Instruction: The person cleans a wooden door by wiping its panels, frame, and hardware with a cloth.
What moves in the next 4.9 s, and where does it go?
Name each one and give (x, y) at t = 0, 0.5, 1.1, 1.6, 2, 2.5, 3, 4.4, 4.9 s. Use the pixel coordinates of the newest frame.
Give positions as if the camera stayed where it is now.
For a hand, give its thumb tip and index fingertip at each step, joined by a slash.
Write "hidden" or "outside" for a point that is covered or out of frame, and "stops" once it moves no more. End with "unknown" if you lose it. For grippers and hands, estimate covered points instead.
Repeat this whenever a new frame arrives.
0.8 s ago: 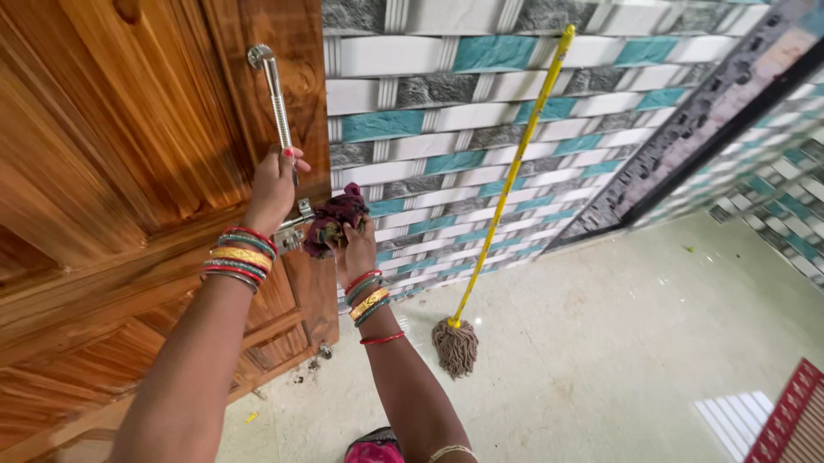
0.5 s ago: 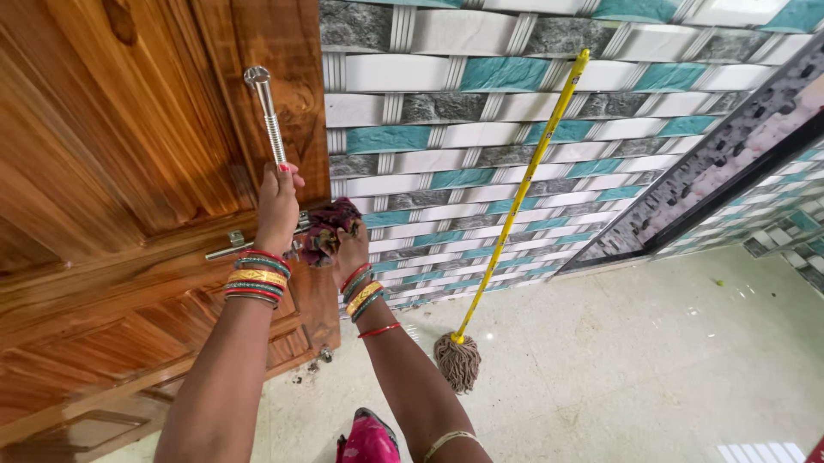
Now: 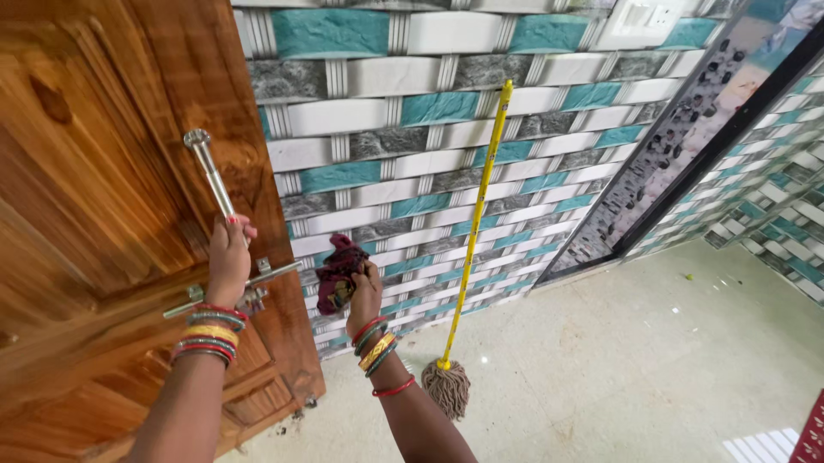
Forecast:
maroon cleaning cloth: (340, 273) (336, 280) (282, 240) (266, 251) (266, 252) (270, 252) (278, 252) hidden outside
wooden panel door: (129, 264) (117, 274) (112, 295) (41, 305) (35, 305) (31, 306) (51, 303) (93, 460) outside
left hand: (233, 218)/(247, 224) (238, 202)/(252, 209) (229, 228)/(239, 238) (210, 228)/(221, 235) (209, 226)/(221, 234) (209, 224)/(222, 232) (224, 226)/(235, 236) outside outside
right hand: (357, 277)/(355, 264) (347, 285)/(353, 267) (254, 258)/(288, 228) (245, 253)/(268, 233) (248, 251)/(268, 228) (255, 251)/(273, 230) (261, 250)/(279, 234) outside (126, 460)/(79, 443)

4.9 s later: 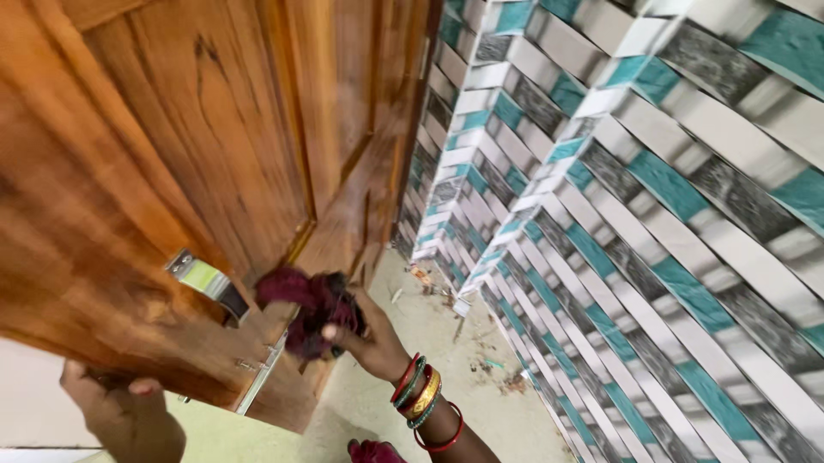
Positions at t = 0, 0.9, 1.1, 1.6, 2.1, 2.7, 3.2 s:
maroon cleaning cloth: (310, 310) (190, 155) (191, 50) (253, 61) (241, 102) (123, 197) (228, 177)
wooden panel door: (245, 193) (180, 82) (191, 89) (200, 60) (226, 73) (199, 81) (197, 86)
left hand: (143, 381)/(98, 348) outside outside outside outside outside outside
right hand: (322, 333)/(324, 298) (187, 169)/(189, 156) (169, 96)/(172, 72) (227, 98)/(238, 77) (217, 121)/(240, 100) (136, 217)/(129, 202) (227, 177)/(250, 166)

